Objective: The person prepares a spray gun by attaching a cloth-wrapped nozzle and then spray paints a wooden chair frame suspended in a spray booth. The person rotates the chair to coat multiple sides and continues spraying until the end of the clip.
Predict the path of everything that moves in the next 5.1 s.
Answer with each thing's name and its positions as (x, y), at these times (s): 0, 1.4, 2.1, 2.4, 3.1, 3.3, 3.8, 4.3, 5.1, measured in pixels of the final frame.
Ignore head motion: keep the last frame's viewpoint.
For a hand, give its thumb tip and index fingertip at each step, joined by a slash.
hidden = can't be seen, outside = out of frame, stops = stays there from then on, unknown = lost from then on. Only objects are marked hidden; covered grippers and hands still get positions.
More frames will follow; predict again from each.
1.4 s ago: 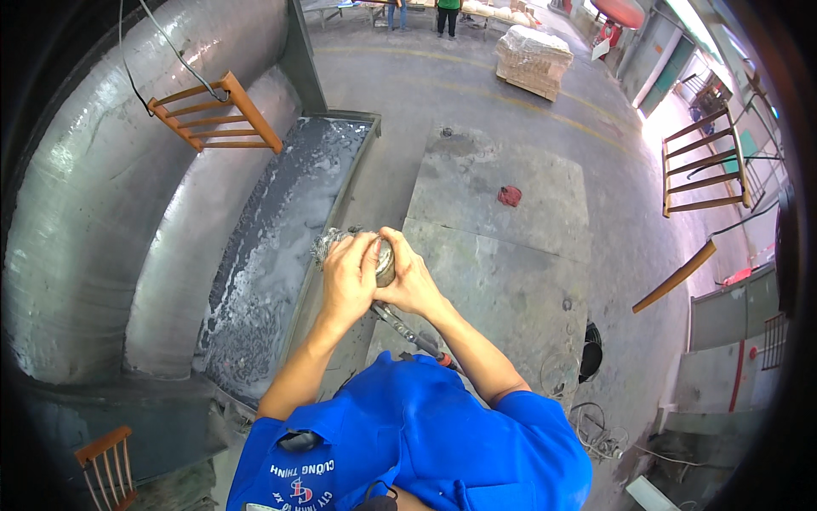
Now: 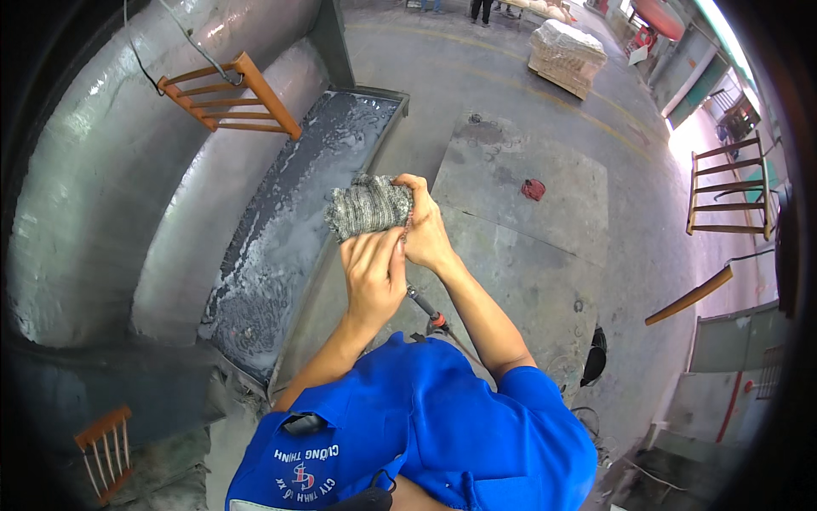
metal spray gun: (414, 293) (398, 297) (399, 313) (400, 298) (393, 261) (402, 260) stops
gray knitted cloth: (369, 207) (367, 242) (355, 265) (354, 242) (379, 186) (384, 175) (381, 182) (390, 168) (384, 180)
left hand: (402, 246)/(402, 231) (369, 210)/(374, 193) (397, 231)/(392, 219) (356, 206)/(363, 208) (407, 277)/(401, 264) (410, 275)/(407, 261) (408, 277)/(410, 267) (407, 277)/(412, 266) (374, 266)/(405, 252)
right hand: (390, 225)/(396, 181) (372, 278)/(389, 207) (368, 297)/(396, 204) (375, 276)/(386, 202) (383, 225)/(407, 163) (385, 216)/(409, 144) (385, 223)/(407, 172) (381, 206)/(414, 133) (409, 283)/(400, 241)

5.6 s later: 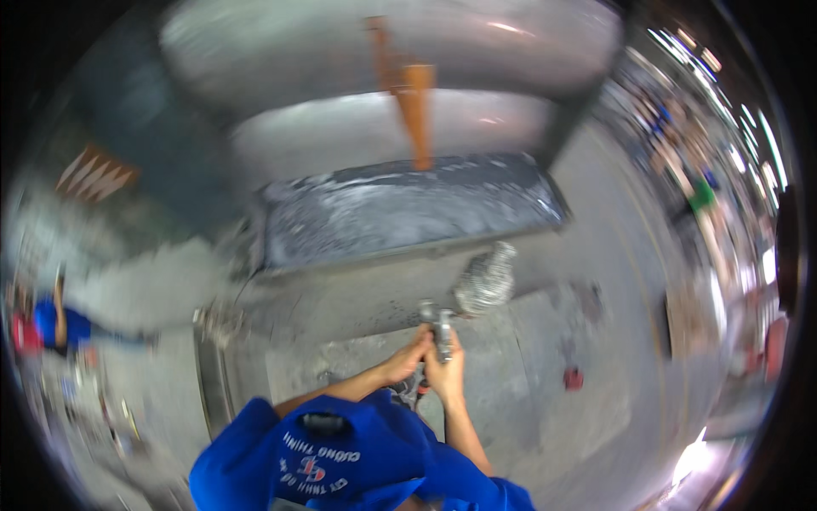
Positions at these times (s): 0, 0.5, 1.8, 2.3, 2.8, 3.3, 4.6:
metal spray gun: (440, 327) (398, 336) (144, 227) (125, 249) (99, 214) (56, 178) (90, 212)
gray knitted cloth: (488, 278) (439, 280) (133, 136) (112, 155) (79, 146) hidden (69, 136)
left hand: (424, 338)/(439, 329) (288, 387)/(294, 381) (45, 263)/(48, 258) (26, 184)/(29, 178) (30, 196)/(30, 186) (33, 194)/(32, 185) (57, 124)/(57, 125)
right hand: (426, 344)/(433, 329) (396, 352)/(387, 334) (133, 250)/(157, 236) (109, 271)/(140, 241) (91, 233)/(112, 218) (50, 195)/(72, 185) (78, 233)/(104, 216)

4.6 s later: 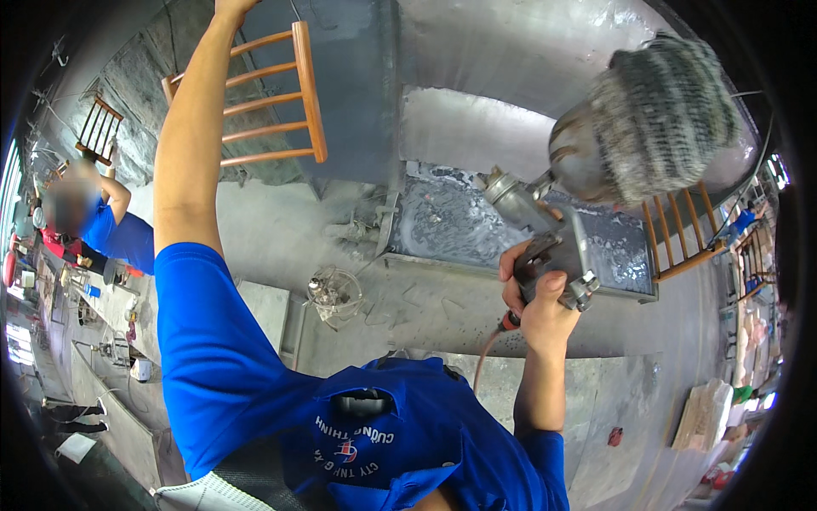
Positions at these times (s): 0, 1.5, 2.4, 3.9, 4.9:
metal spray gun: (551, 233) (494, 209) (392, 166) (524, 324) (502, 293)
gray knitted cloth: (664, 118) (549, 87) (417, 26) (726, 187) (539, 192)
wooden chair back frame: (255, 97) (220, 119) (188, 134) (212, 114) (117, 199)
left hand: outside (183, 226)/(210, 209) (190, 230)/(206, 214) (218, 168)/(236, 156) (45, 174)/(50, 164)
right hand: (552, 272)/(516, 232) (473, 219)/(472, 202) (371, 194)/(379, 161) (543, 405)/(518, 276) (505, 308)/(495, 312)

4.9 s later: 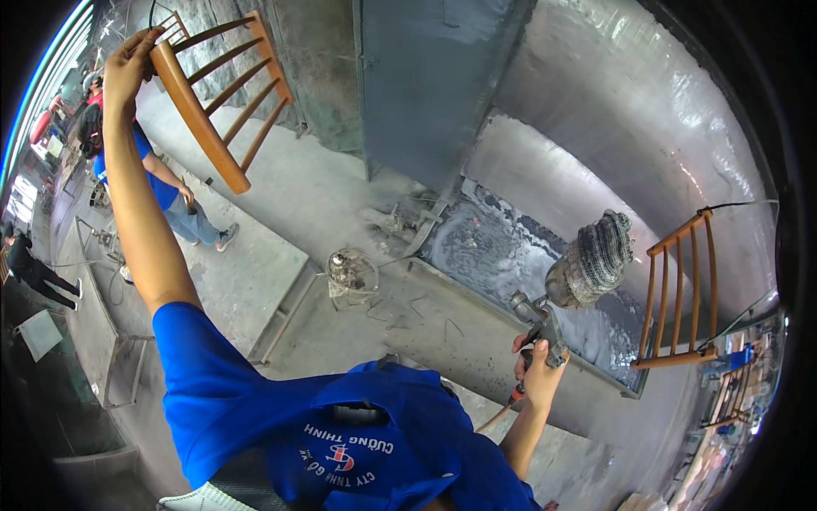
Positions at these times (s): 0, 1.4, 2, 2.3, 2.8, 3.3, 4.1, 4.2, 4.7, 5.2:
metal spray gun: (543, 324) (584, 338) (555, 396) (572, 486) outside outside outside outside outside outside
gray knitted cloth: (599, 257) (713, 285) (630, 347) (639, 481) hidden hidden hidden hidden hidden outside
wooden chair back frame: (678, 291) (678, 291) (678, 291) (678, 291) (674, 353) (657, 311) (657, 311) (657, 311) (657, 311) (650, 291)
wooden chair back frame: (223, 97) (263, 41) (418, 504) stops
left hand: (155, 33)/(162, 28) (233, 14)/(236, 13) (374, 145)/(382, 141) (568, 300)/(574, 290) (659, 394)/(661, 371) outside outside outside outside (641, 318)/(654, 279)
right hand: (543, 336)/(529, 338) (581, 388)/(570, 317) (546, 414)/(552, 381) (562, 503)/(567, 473) outside outside outside outside outside outside

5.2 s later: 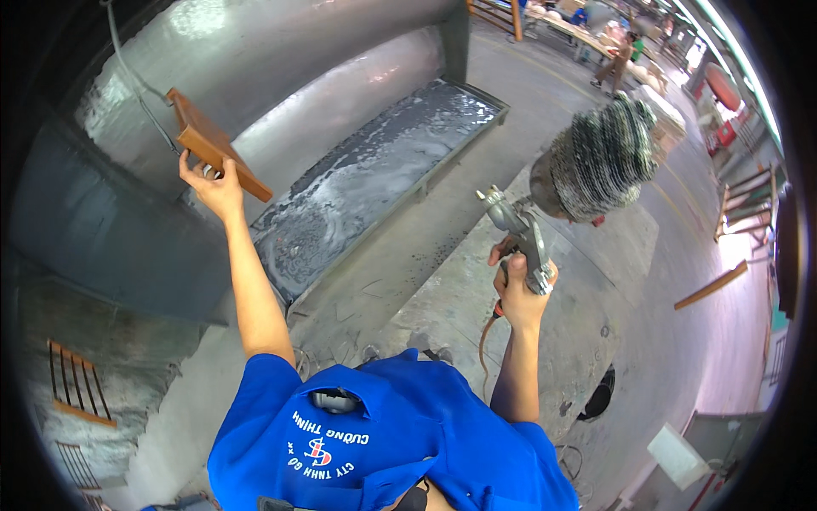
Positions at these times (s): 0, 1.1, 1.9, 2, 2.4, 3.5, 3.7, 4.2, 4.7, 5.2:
metal spray gun: (521, 227) (392, 250) (271, 138) (265, 136) (231, 115) (199, 53) (229, 75) (289, 184) (334, 257) (296, 216)
gray knitted cloth: (603, 158) (425, 141) hidden hidden hidden hidden (214, 6) (267, 57) (316, 135) (289, 84)
wooden chair back frame: (214, 143) (187, 173) (189, 180) (189, 180) (183, 180) (174, 181) (172, 180) (166, 179) (173, 190) (147, 189)
left hand: (227, 156)/(185, 153) (170, 239)/(165, 239) (174, 239)/(169, 237) (174, 239)/(169, 237) (173, 241)/(168, 239) (169, 246)/(163, 244) (138, 245)/(144, 243) (79, 167)/(81, 158) (86, 155)/(87, 153) (67, 141)/(59, 141)
right hand: (513, 251)/(501, 252) (381, 277)/(390, 278) (264, 150)/(304, 173) (257, 150)/(298, 171) (223, 120)/(262, 141) (180, 62)/(216, 80) (221, 99)/(247, 122) (279, 208)/(296, 216) (323, 284)/(341, 279) (282, 242)/(302, 247)

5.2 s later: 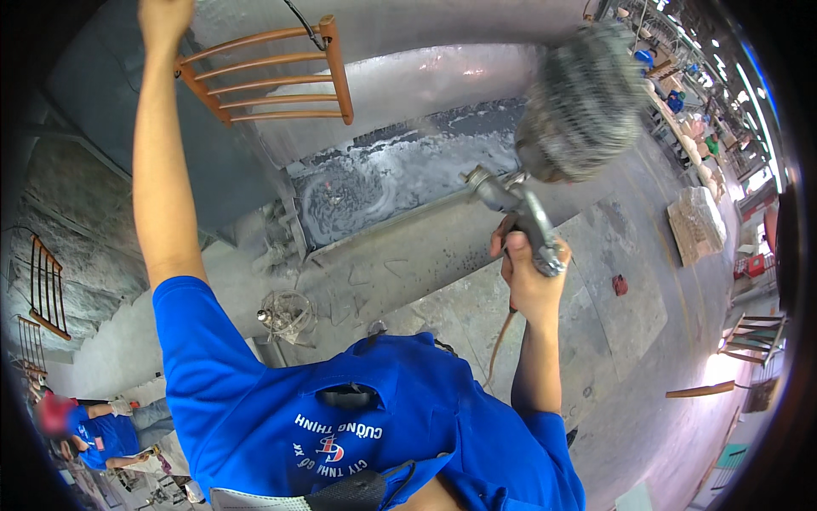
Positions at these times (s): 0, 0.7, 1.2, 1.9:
metal spray gun: (521, 208) (376, 181) (356, 120) (336, 30)
gray knitted cloth: (586, 100) (430, 19) (324, 29) hidden
wooden chair back frame: (268, 77) (257, 89) (229, 94) (219, 105)
left hand: outside (161, 7)/(166, 16) (152, 16)/(159, 21) (137, 22)/(147, 26)
right hand: (508, 229)/(499, 236) (357, 228)/(371, 220) (335, 140)/(355, 155) (325, 42)/(347, 72)

